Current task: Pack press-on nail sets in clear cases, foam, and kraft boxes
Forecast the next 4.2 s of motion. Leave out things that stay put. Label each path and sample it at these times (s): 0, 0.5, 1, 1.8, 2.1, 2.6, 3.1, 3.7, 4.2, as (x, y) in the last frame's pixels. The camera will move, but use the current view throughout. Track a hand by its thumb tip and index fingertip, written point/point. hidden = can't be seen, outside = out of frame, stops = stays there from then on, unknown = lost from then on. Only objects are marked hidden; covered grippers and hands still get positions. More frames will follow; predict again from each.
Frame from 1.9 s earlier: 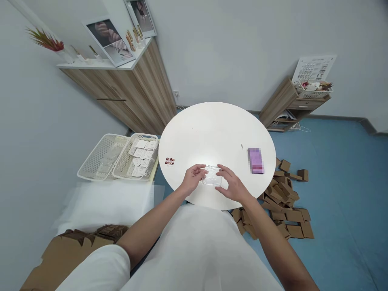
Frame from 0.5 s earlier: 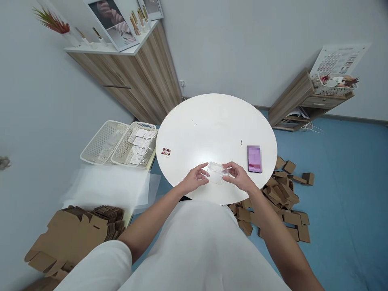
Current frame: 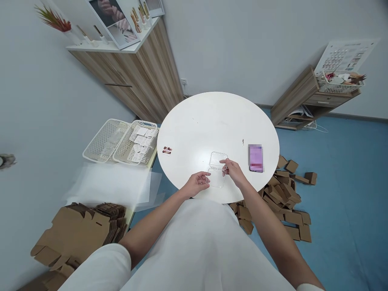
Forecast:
clear plastic hinged case: (217, 169) (213, 172) (211, 170) (211, 160) stops
card of red press-on nails: (167, 150) (167, 150) (167, 150) (167, 150) (167, 150) (167, 150) (166, 151) (166, 151) (185, 160)
left hand: (211, 186)/(210, 176) (207, 185)/(205, 176) (206, 184)/(203, 175) (207, 177)/(205, 167) (206, 178)/(205, 168) (174, 174)/(175, 168) (162, 156)/(166, 145) (163, 157)/(165, 147) (180, 166)/(182, 154)
right hand: (227, 158)/(220, 162) (218, 183)/(219, 174) (215, 183)/(218, 174) (215, 173)/(214, 168) (215, 173)/(215, 168) (200, 174)/(201, 168) (170, 159)/(173, 149) (171, 157)/(172, 148) (189, 168)/(191, 155)

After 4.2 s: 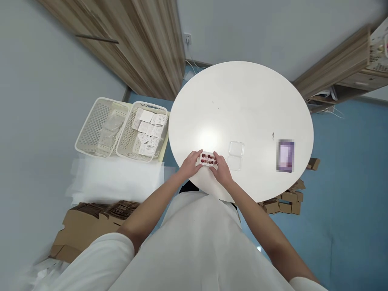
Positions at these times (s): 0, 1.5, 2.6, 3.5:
clear plastic hinged case: (235, 156) (235, 156) (234, 180) (219, 199)
card of red press-on nails: (208, 159) (235, 163) (232, 186) (219, 200)
left hand: (202, 165)/(204, 151) (229, 171)/(228, 156) (224, 186)/(223, 176) (208, 190)/(212, 186)
right hand: (212, 167)/(214, 152) (238, 172)/(240, 157) (244, 172)/(238, 168) (231, 200)/(227, 194)

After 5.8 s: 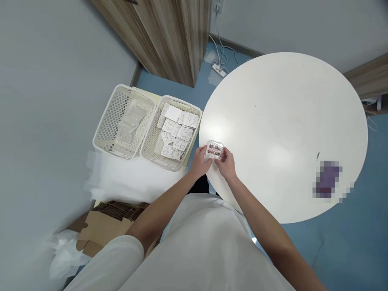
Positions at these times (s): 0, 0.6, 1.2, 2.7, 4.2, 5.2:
white foam wrapping sheet: (136, 179) (136, 179) (136, 179) (136, 179) (231, 193) (268, 173)
left hand: (211, 159)/(207, 145) (210, 167)/(204, 149) (197, 213)/(191, 201) (155, 188)/(152, 183) (214, 194)/(208, 181) (253, 183)/(250, 170)
right hand: (215, 160)/(220, 148) (219, 165)/(227, 152) (229, 198)/(227, 187) (163, 178)/(159, 165) (258, 208)/(260, 193) (278, 198)/(279, 187)

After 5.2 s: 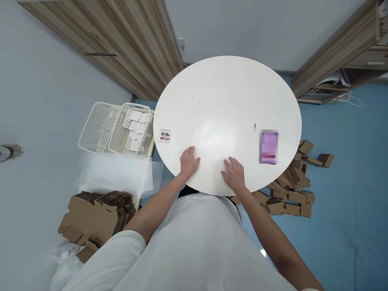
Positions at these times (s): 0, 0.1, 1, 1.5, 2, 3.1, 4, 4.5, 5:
clear plastic hinged case: (165, 136) (165, 136) (165, 136) (164, 137) (189, 152) (208, 169) (205, 179) hidden hidden
card of red press-on nails: (165, 136) (165, 136) (165, 136) (164, 138) (189, 152) (208, 170) hidden hidden hidden
white foam wrapping sheet: (213, 150) (213, 154) (213, 154) (213, 154) (213, 154) (213, 154) (209, 162) (208, 163) (211, 150)
left hand: (199, 160)/(195, 149) (202, 165)/(201, 153) (159, 145)/(155, 138) (154, 139)/(160, 137) (178, 155)/(184, 153) (204, 186)/(206, 170) (197, 183)/(204, 179) (200, 189)/(205, 175) (203, 161)/(206, 162)
right hand: (224, 171)/(225, 161) (222, 171)/(222, 160) (177, 151)/(181, 142) (164, 146)/(168, 137) (194, 162)/(195, 151) (211, 184)/(210, 168) (203, 190)/(206, 178) (213, 181)/(211, 177) (215, 161)/(213, 161)

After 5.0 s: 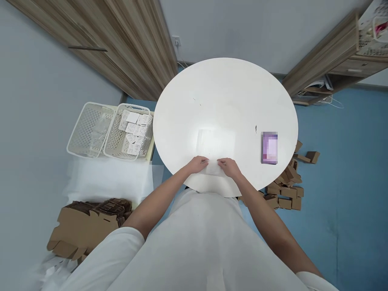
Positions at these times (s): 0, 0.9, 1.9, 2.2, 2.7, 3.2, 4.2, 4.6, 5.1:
white foam wrapping sheet: (215, 152) (214, 153) (213, 155) (213, 156) (214, 155) (212, 153) (204, 154) (200, 157) (208, 156)
left hand: (208, 164)/(210, 164) (210, 172)/(214, 165) (199, 158)/(196, 160) (197, 159)/(197, 152) (209, 171)/(214, 161) (211, 172)/(214, 160) (201, 172)/(193, 160) (196, 168)/(193, 166) (206, 171)/(210, 169)
right hand: (220, 163)/(217, 163) (214, 176)/(214, 165) (221, 157)/(221, 155) (222, 156)/(223, 152) (224, 164)/(234, 157) (220, 163)/(231, 155) (214, 167)/(213, 154) (210, 170)/(208, 157) (210, 167)/(208, 157)

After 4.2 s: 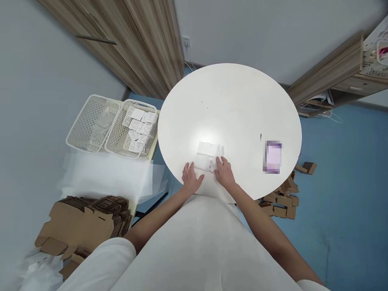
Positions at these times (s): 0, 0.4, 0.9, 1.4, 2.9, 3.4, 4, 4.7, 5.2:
white foam wrapping sheet: (207, 158) (203, 160) (211, 160) (210, 160) (213, 176) (213, 175) (206, 170) (170, 132) (170, 131)
left hand: (203, 175)/(196, 163) (199, 171)/(195, 169) (209, 175)/(212, 173) (208, 175)/(211, 172) (208, 181)/(208, 175) (208, 179)/(203, 173) (200, 174)/(199, 167) (166, 142)/(164, 134) (166, 143)/(162, 133)
right hand: (217, 171)/(216, 158) (212, 174)/(211, 161) (213, 171)/(212, 160) (214, 164)/(212, 161) (217, 176)/(217, 170) (223, 189)/(225, 178) (210, 181)/(213, 169) (169, 142)/(176, 134) (171, 142)/(179, 134)

